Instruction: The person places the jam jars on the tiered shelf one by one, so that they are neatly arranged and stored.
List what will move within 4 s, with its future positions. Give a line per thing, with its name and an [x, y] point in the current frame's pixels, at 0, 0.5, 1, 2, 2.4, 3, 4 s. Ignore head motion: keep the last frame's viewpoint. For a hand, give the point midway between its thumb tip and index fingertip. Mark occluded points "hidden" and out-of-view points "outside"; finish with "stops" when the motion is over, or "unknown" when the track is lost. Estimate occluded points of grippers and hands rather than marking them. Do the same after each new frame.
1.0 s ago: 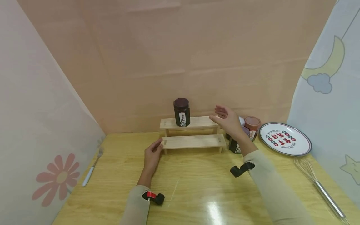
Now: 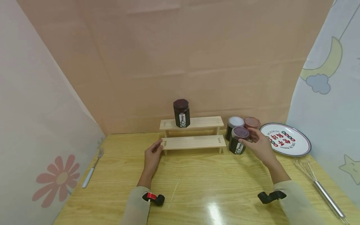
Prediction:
jam jar with purple lid: [238, 140] [239, 140] [239, 140] [240, 133] [231, 125] [215, 116] [204, 113]
right hand: [248, 134] [245, 136] [245, 136] [245, 126] [237, 116] [221, 108] [208, 105]

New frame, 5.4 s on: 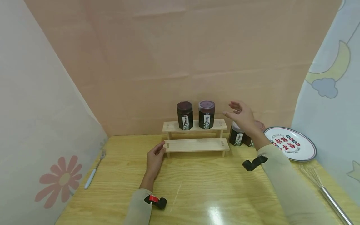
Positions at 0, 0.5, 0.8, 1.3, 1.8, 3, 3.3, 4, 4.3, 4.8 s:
red jam jar: [254, 134] [254, 134] [254, 134] [254, 133] [254, 133] [261, 131] [261, 130] [243, 135] [230, 136] [210, 137]
right hand: [231, 106] [258, 113] [262, 118] [262, 124] [261, 127] [269, 123] [270, 123] [250, 127] [235, 128] [214, 131]

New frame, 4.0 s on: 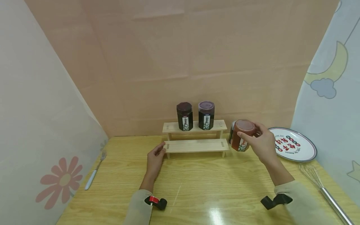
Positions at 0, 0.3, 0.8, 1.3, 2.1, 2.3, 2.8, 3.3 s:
red jam jar: [242, 136] [229, 137] [210, 138] [197, 138] [190, 138] [190, 138] [188, 137] [187, 137]
right hand: [249, 127] [235, 128] [214, 131] [200, 132] [194, 132] [196, 133] [193, 133] [192, 132]

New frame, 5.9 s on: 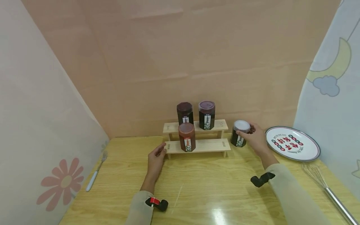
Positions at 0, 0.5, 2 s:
jam jar with white lid: [240, 134] [243, 133] [216, 141]
right hand: [247, 127] [250, 125] [220, 135]

